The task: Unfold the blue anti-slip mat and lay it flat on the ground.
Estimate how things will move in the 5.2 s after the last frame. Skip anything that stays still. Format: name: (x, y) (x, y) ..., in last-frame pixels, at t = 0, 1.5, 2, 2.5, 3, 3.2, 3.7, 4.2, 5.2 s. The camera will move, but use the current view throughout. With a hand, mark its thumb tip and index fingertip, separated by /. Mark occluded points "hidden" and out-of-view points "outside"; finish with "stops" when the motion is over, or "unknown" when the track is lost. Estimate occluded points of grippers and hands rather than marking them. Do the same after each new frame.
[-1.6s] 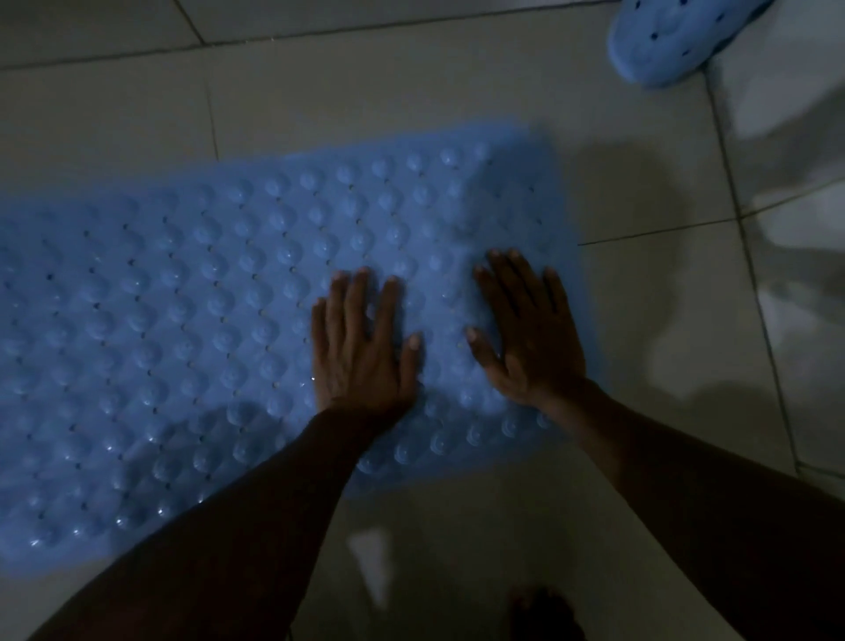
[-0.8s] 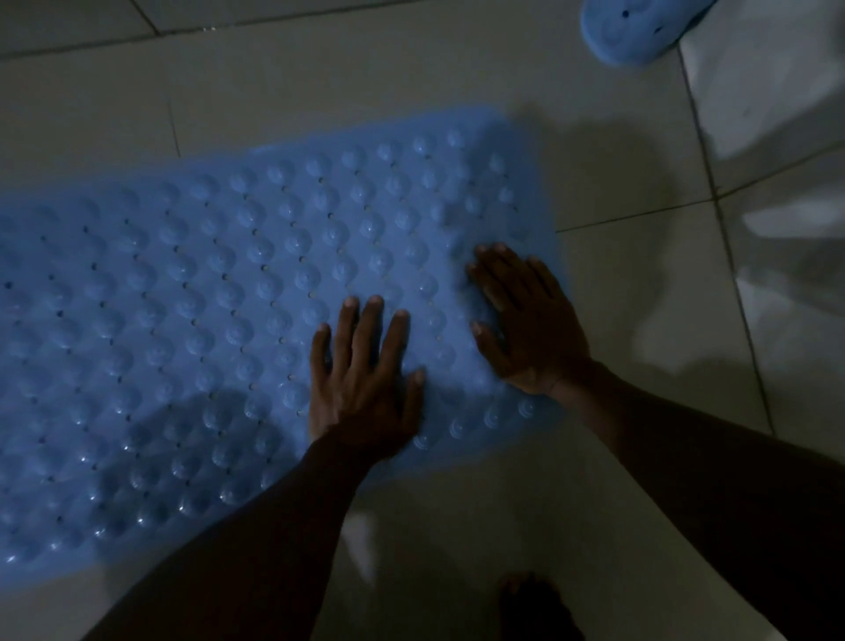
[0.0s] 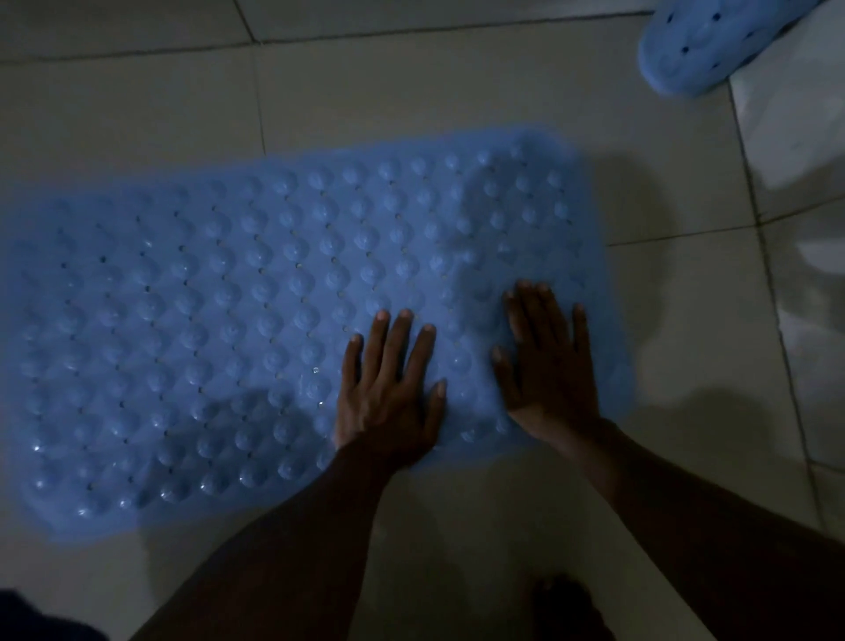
left hand: (436, 379)/(419, 325) (424, 371)/(411, 328) (429, 374)/(412, 323) (366, 386)/(344, 331) (346, 383)/(326, 330) (312, 384)/(288, 330) (290, 395)/(268, 343) (255, 397)/(235, 349) (185, 412)/(158, 362)
right hand: (499, 346)/(519, 289) (464, 346)/(492, 285) (463, 344)/(493, 287) (439, 354)/(465, 302) (392, 354)/(414, 298) (390, 356)/(412, 300) (339, 376)/(360, 318) (298, 370)/(321, 315) (256, 390)/(274, 332)

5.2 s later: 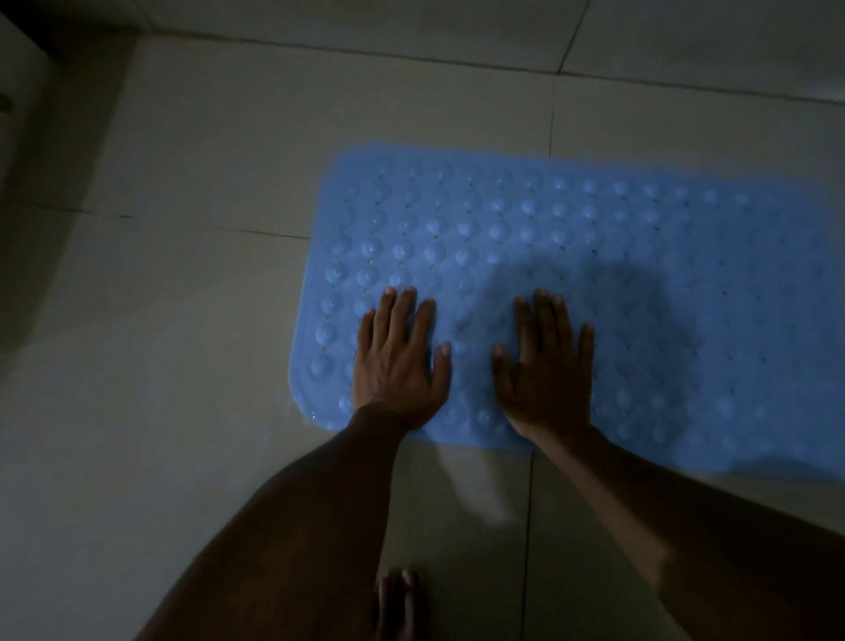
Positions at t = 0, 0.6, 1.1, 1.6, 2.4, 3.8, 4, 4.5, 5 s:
left hand: (445, 347)/(423, 302) (438, 346)/(422, 310) (430, 341)/(423, 309) (432, 344)/(422, 310) (408, 331)/(391, 301) (419, 303)/(369, 247) (398, 310)/(348, 265) (408, 324)/(347, 279) (459, 311)/(380, 275)
right hand: (504, 347)/(531, 301) (480, 344)/(508, 296) (480, 342)/(508, 293) (480, 337)/(509, 292) (450, 327)/(470, 282) (445, 301)/(467, 252) (467, 313)/(489, 271) (470, 332)/(500, 282) (508, 319)/(530, 259)

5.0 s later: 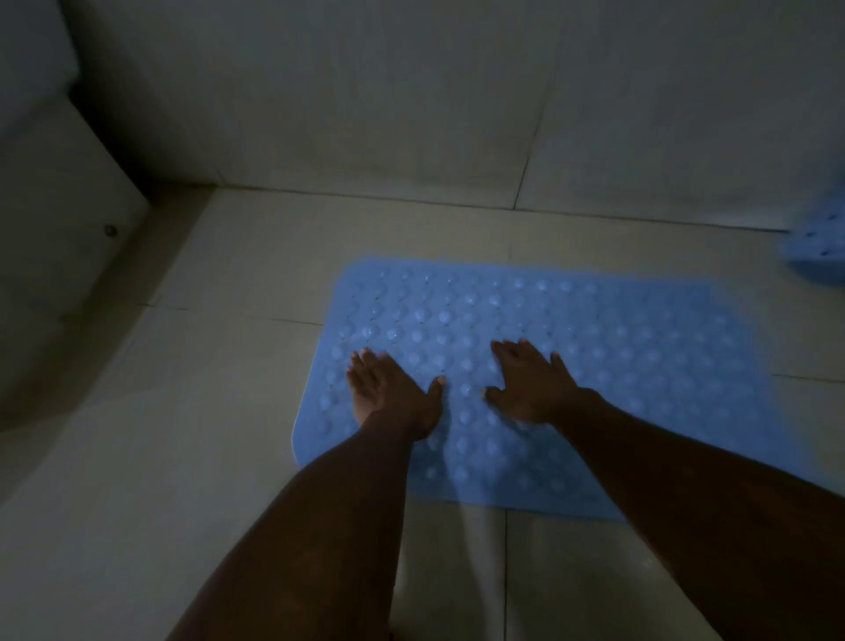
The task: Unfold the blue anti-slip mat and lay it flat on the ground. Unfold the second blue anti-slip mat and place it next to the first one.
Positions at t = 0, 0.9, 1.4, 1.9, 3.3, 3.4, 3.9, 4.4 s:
blue anti-slip bath mat: (823, 238) (823, 238) (792, 208) (744, 217) (458, 292) (467, 290) (493, 248) (507, 292)
left hand: (439, 377)/(376, 349) outside outside outside (355, 181)/(340, 144) (361, 176)/(354, 131) (392, 234)/(382, 174) (478, 368)/(467, 303)
right hand: (479, 382)/(496, 336) outside outside outside (404, 161)/(403, 131) (414, 152)/(408, 122) (475, 202)/(479, 136) (642, 426)/(674, 311)

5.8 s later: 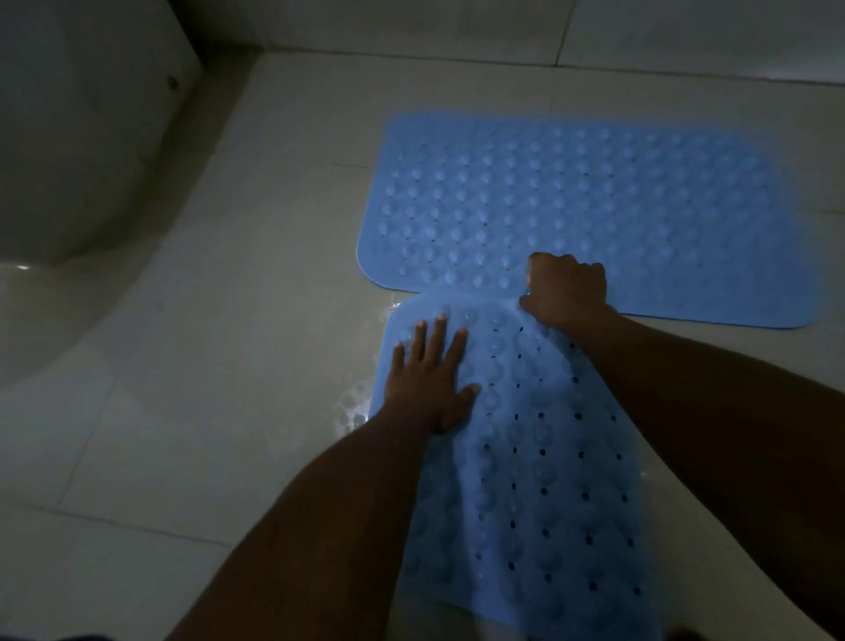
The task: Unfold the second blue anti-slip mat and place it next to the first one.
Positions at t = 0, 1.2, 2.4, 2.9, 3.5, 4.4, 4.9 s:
blue anti-slip bath mat: (535, 456) (526, 460) (554, 476) (556, 468) (564, 468) (576, 463) (569, 458)
left hand: (478, 379)/(460, 326) (480, 387)/(453, 330) (565, 399)/(542, 339) (571, 402)/(542, 337) (573, 401)/(542, 337) (571, 390)/(536, 328) (567, 385)/(532, 327)
right hand: (526, 297)/(535, 284) (573, 329)/(588, 327) (653, 350)/(672, 355) (711, 373)/(724, 375) (732, 370)/(749, 371) (793, 361)/outside (662, 388)/(740, 367)

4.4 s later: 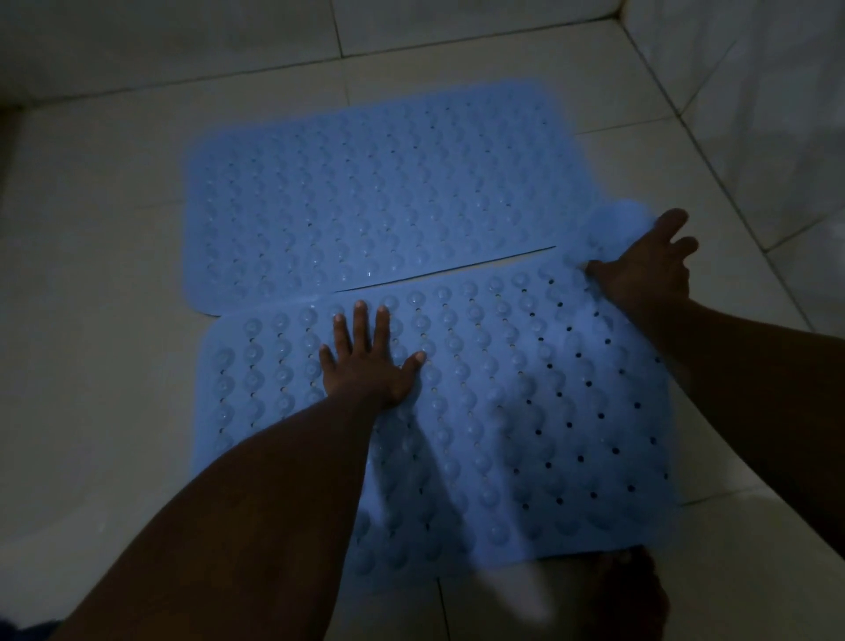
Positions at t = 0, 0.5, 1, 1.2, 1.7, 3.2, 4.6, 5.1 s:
blue anti-slip bath mat: (446, 416) (446, 415) (444, 410) (443, 410) (423, 406) (457, 400) (446, 405) (446, 405)
left hand: (424, 353)/(380, 307) (418, 350)/(376, 307) (405, 352)/(366, 310) (405, 351)/(365, 311) (478, 388)/(455, 331) (333, 334)/(307, 298) (302, 317)/(280, 278) (300, 314)/(279, 277)
right hand: (583, 264)/(665, 220) (505, 322)/(563, 282) (526, 310)/(575, 292) (528, 306)/(575, 296) (603, 337)/(677, 330) (402, 303)/(412, 267) (358, 290)/(364, 256) (356, 285)/(364, 256)

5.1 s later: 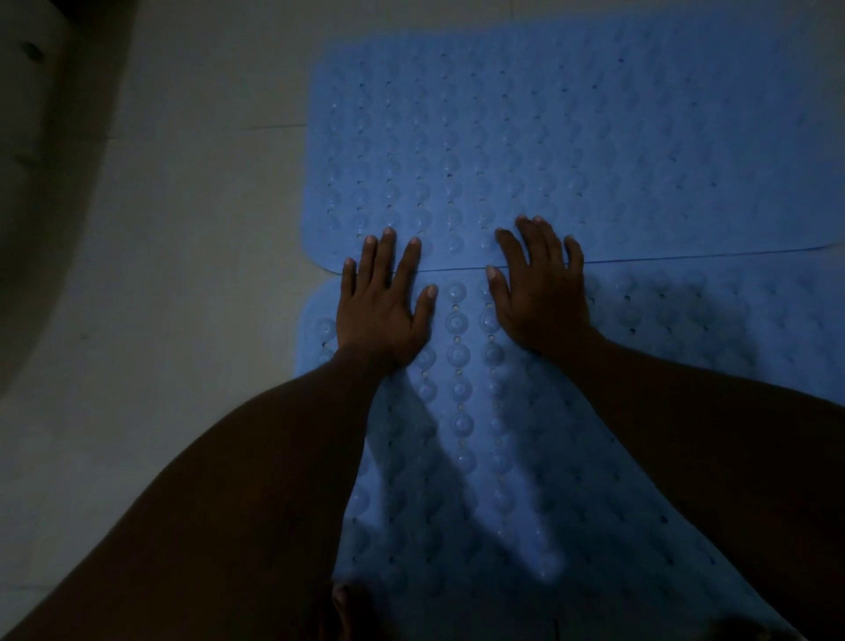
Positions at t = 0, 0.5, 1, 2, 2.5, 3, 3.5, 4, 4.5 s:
left hand: (428, 287)/(408, 238) (430, 286)/(410, 235) (419, 231)/(397, 194) (427, 228)/(402, 196) (464, 226)/(437, 195) (513, 227)/(486, 193) (548, 214)/(515, 183) (576, 220)/(542, 191) (607, 230)/(578, 196)
right hand: (499, 263)/(513, 227) (500, 269)/(512, 229) (497, 228)/(514, 198) (508, 230)/(523, 183) (528, 223)/(544, 175) (551, 229)/(566, 180) (602, 236)/(625, 183) (643, 221)/(664, 174) (707, 222)/(720, 176)

